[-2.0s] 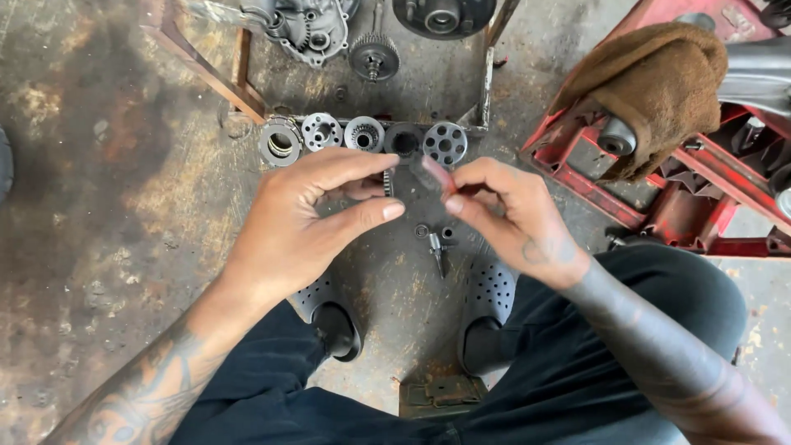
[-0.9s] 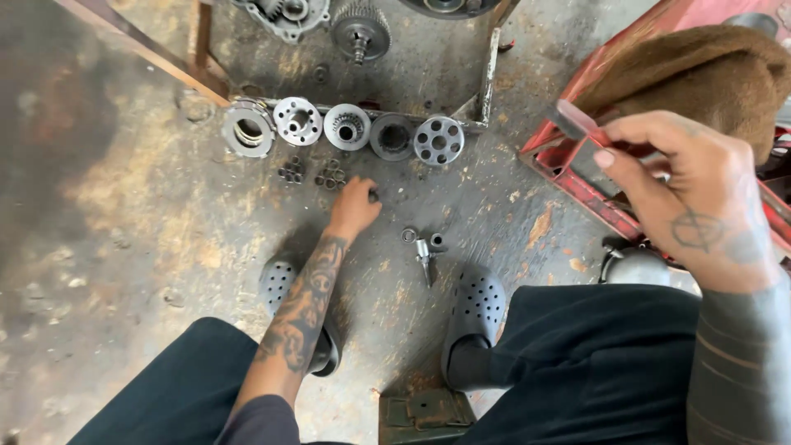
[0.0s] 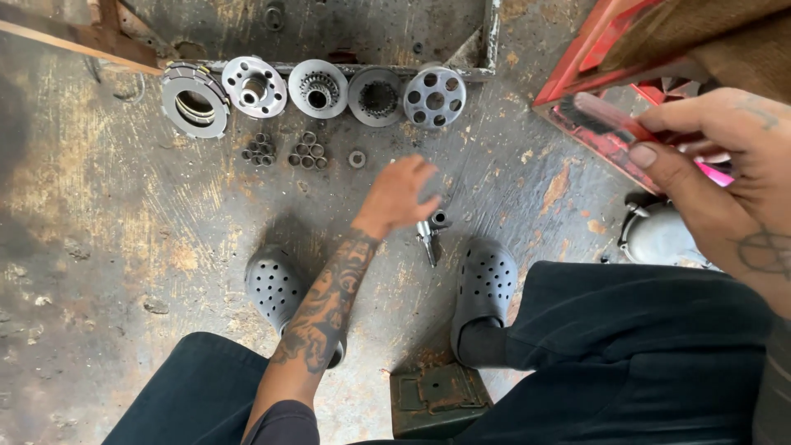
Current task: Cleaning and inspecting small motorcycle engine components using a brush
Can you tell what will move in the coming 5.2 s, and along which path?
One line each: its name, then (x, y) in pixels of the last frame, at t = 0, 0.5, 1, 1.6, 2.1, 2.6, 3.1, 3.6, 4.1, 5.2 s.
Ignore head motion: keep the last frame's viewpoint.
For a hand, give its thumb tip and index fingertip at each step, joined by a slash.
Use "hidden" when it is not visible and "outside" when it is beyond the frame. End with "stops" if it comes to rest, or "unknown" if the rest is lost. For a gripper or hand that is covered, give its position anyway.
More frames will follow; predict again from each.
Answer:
red-handled brush: (655, 138) (657, 125) (602, 295) (547, 437) (482, 379) (479, 380) (455, 401) outside outside (491, 395)
stepped metal sleeve: (439, 218) (439, 185) (468, 378) outside outside outside outside outside outside outside
left hand: (433, 195)/(433, 172) (451, 193)/(449, 184) (429, 350)/(431, 307) outside outside/(330, 440) outside outside outside outside outside
right hand: (640, 150)/(644, 119) (640, 138)/(650, 110) (580, 303)/(583, 295) outside (479, 400)/(453, 397) (475, 396)/(463, 385) (464, 398)/(442, 391) outside outside (488, 408)/(475, 401)

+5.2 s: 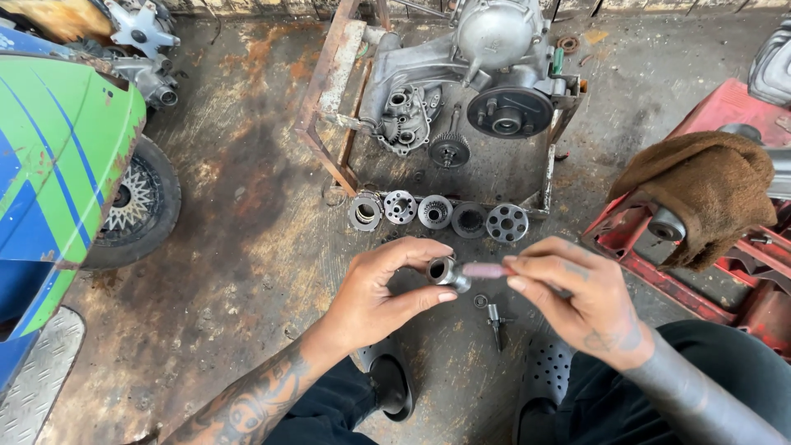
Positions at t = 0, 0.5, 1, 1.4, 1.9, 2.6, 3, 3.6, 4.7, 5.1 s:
red-handled brush: (513, 272) (510, 267) (513, 266) (510, 284) (516, 298) (553, 306) (556, 308) (549, 313) (530, 310) (528, 311)
stepped metal sleeve: (449, 274) (447, 267) (450, 266) (456, 276) (475, 293) (501, 315) (501, 315) (496, 315) stops
left hand: (450, 301)/(448, 255) (440, 283)/(454, 233) (444, 286)/(457, 234) (448, 294)/(455, 241) (466, 316)/(459, 296) (473, 332)/(474, 315) (471, 333)/(474, 315) (462, 327)/(466, 307) (464, 334)/(465, 310) (466, 332)/(467, 312)
right hand: (512, 288)/(505, 268) (510, 283)/(499, 271) (512, 285)/(505, 263) (515, 291)/(507, 270) (506, 315)/(481, 306) (519, 339)/(526, 317) (515, 342)/(524, 324) (509, 344)/(520, 330) (511, 318)/(502, 336) (513, 313)/(507, 338)

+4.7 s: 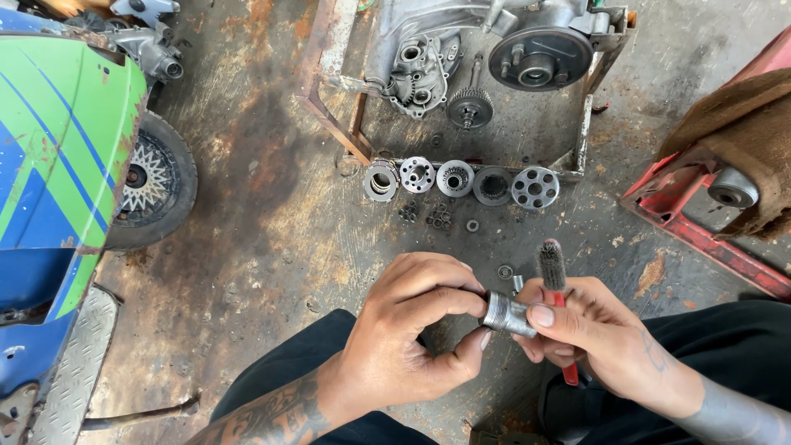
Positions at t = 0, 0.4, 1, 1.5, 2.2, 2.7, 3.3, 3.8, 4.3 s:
red-handled brush: (559, 304) (555, 306) (563, 305) (569, 307) (568, 303) (568, 308) (576, 314) stops
right hand: (535, 313)/(525, 332) (537, 309)/(530, 335) (533, 327)/(524, 324) (521, 340)/(532, 324) (516, 341)/(529, 322) (513, 353)/(536, 327) (512, 354)/(540, 329) (516, 353)/(541, 328) (526, 330)/(531, 328)

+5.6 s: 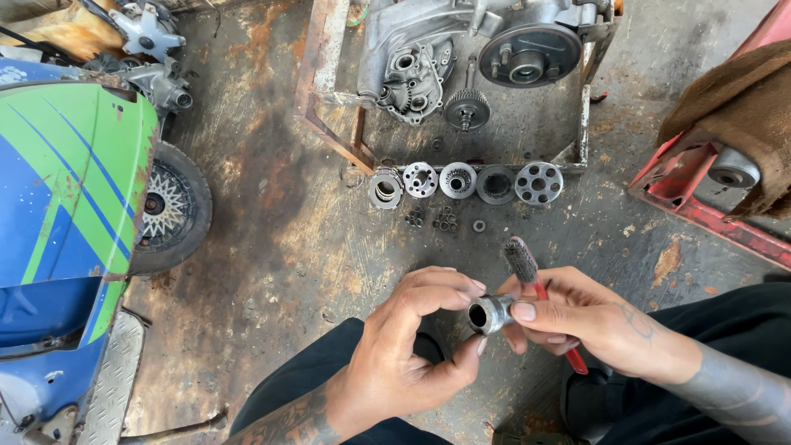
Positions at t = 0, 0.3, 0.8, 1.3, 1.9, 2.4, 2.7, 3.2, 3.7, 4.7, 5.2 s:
red-handled brush: (541, 294) (545, 300) (552, 304) (546, 302) (536, 288) (527, 268) (561, 233) (569, 236) (534, 266) (514, 281) (521, 240)
stepped metal sleeve: (492, 314) (503, 317) (507, 320) (502, 316) (483, 280) (451, 255) (438, 247) (448, 257) (466, 266) (469, 288) (438, 247)
left hand: (476, 344)/(461, 300) (483, 344)/(485, 290) (492, 345)/(492, 297) (491, 341)/(485, 296) (473, 300)/(479, 258) (437, 260)/(451, 256) (421, 254)/(430, 253) (428, 262)/(453, 250) (472, 300)/(465, 250) (466, 304)/(476, 275) (445, 267)/(445, 232)
right hand: (519, 306)/(498, 318) (525, 303)/(519, 338) (528, 306)/(531, 354) (525, 307)/(522, 340) (518, 307)/(499, 300) (536, 282)/(529, 260) (556, 245)/(545, 226) (565, 255)/(555, 236) (537, 270)/(526, 252) (533, 294)/(516, 283) (541, 257)/(537, 234)

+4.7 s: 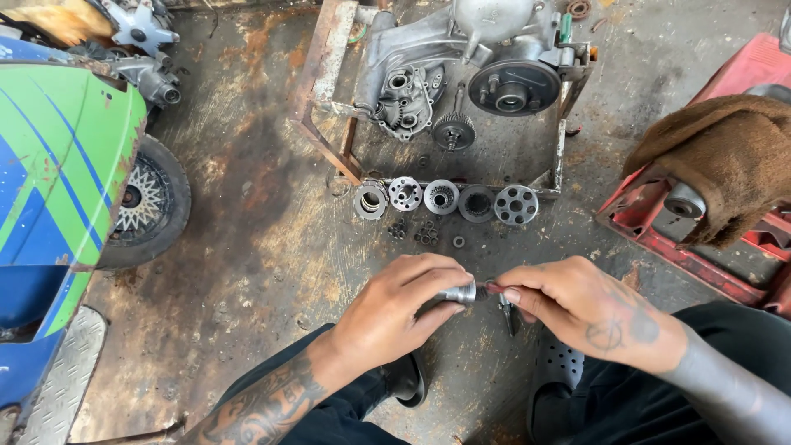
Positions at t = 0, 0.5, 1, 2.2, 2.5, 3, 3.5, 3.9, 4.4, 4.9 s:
red-handled brush: (498, 288) (506, 250) (517, 279) (580, 220) (579, 228) (572, 231) (573, 232) (568, 234) (564, 237) (562, 237)
stepped metal sleeve: (457, 292) (429, 253) (444, 277) (390, 236) (417, 279) (423, 286) (428, 278) (425, 285) (419, 304) (422, 306)
left hand: (453, 308)/(465, 279) (434, 272)/(436, 239) (443, 295)/(456, 267) (396, 264)/(392, 214) (417, 304)/(418, 258) (418, 305)/(420, 274) (425, 304)/(423, 259) (420, 307)/(425, 262) (425, 315)/(423, 288) (427, 319)/(424, 289)
right hand: (516, 301)/(500, 291) (524, 266)/(522, 244) (539, 276)/(548, 304) (610, 229)/(609, 227) (593, 250)/(597, 228) (584, 253)/(593, 227) (582, 255)/(591, 231) (582, 255)/(590, 229) (577, 258)/(583, 232) (575, 258)/(582, 233)

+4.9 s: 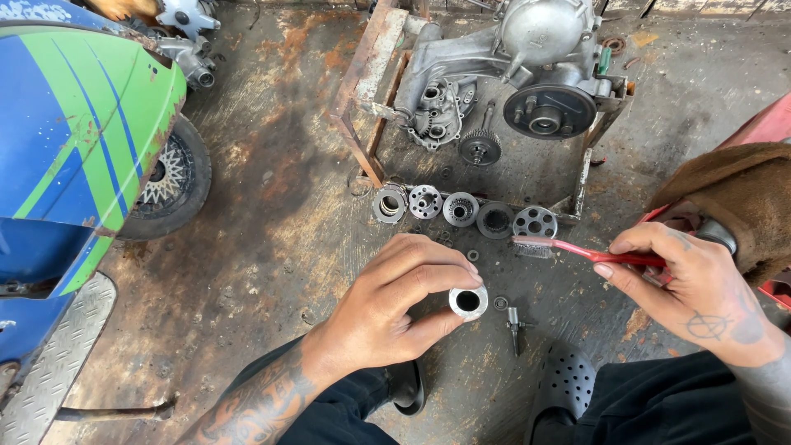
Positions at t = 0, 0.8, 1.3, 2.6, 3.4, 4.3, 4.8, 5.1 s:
red-handled brush: (598, 255) (592, 257) (590, 257) (589, 259) stops
stepped metal sleeve: (468, 300) (465, 288) (466, 286) (468, 299) (465, 280) (455, 279) (425, 258) (428, 252)
left hand: (469, 314)/(475, 283) (459, 301)/(477, 275) (462, 303)/(475, 271) (461, 311)/(480, 277) (461, 302)/(462, 285) (461, 304)/(444, 287) (402, 244)/(433, 253) (404, 245)/(430, 248)
right hand: (609, 277)/(619, 253) (605, 279)/(613, 255) (602, 279)/(612, 255) (603, 280)/(611, 258) stops

